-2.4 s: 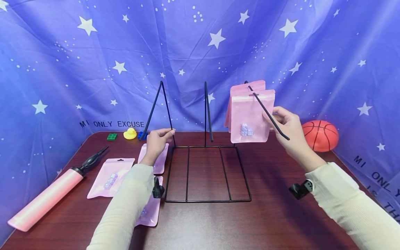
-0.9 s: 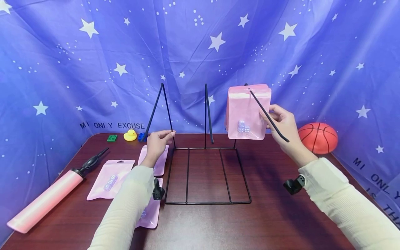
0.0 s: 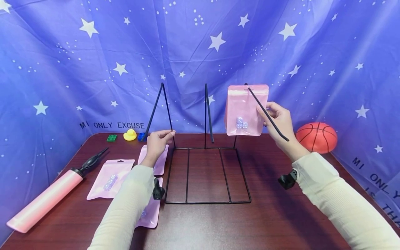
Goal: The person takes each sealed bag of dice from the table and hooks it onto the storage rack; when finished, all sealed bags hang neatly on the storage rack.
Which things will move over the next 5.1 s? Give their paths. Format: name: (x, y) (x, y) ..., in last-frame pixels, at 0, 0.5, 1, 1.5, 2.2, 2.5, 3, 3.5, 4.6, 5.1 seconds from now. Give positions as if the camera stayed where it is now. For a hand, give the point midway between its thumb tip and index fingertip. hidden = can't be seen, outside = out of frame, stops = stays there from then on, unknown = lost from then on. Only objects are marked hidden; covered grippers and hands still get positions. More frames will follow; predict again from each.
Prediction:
left hand: (176, 131) (177, 131) (176, 132) (173, 132) (166, 136) (161, 141) (148, 154) (130, 167) (126, 183) (107, 172)
right hand: (261, 108) (261, 108) (265, 111) (273, 118) (272, 131) (263, 138) (249, 141) (240, 139) (238, 137) (237, 136)

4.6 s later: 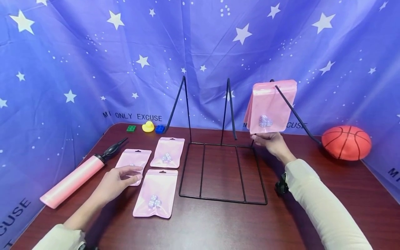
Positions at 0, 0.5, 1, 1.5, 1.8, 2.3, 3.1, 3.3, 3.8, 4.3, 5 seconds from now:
pink sealed bag of dice: (131, 165) (131, 165) (130, 168) (131, 168) (131, 168) (131, 167) (128, 163) (126, 163) (130, 152) (151, 152) (160, 159)
left hand: (143, 175) (127, 162) (125, 158) (127, 158) (129, 159) (130, 160) (121, 151) (120, 150) (127, 143) (145, 143) (150, 149)

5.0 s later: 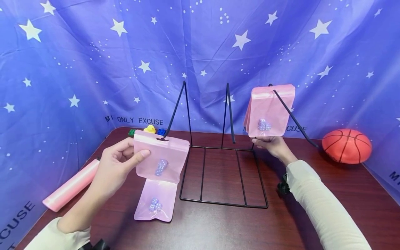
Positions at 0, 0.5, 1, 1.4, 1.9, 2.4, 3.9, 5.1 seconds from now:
pink sealed bag of dice: (161, 158) (161, 160) (165, 162) (167, 157) (173, 143) (177, 123) (184, 105) (185, 105)
left hand: (151, 152) (152, 153) (153, 157) (156, 151) (164, 137) (169, 117) (178, 98) (168, 110)

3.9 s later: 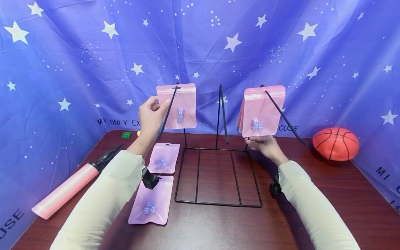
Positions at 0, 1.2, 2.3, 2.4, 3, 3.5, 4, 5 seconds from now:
left hand: (171, 100) (161, 112) (139, 148) (140, 156) (147, 181) (149, 186) (148, 187) (149, 183)

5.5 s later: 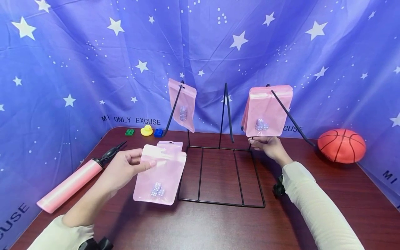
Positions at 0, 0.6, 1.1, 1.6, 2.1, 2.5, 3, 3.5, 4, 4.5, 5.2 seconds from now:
pink sealed bag of dice: (160, 175) (170, 167) (164, 159) (165, 158) (168, 152) (169, 145) (172, 136) (174, 129) (178, 123) (179, 118) (180, 111)
left hand: (158, 161) (163, 155) (156, 149) (157, 146) (160, 141) (162, 133) (164, 126) (167, 119) (170, 113) (172, 107) (173, 103)

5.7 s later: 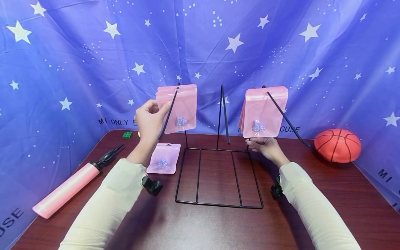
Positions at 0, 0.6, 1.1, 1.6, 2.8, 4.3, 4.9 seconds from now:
pink sealed bag of dice: (177, 103) (177, 103) (177, 103) (177, 103) (177, 103) (187, 137) (186, 139)
left hand: (170, 103) (169, 101) (170, 99) (170, 100) (172, 104) (176, 135) (175, 134)

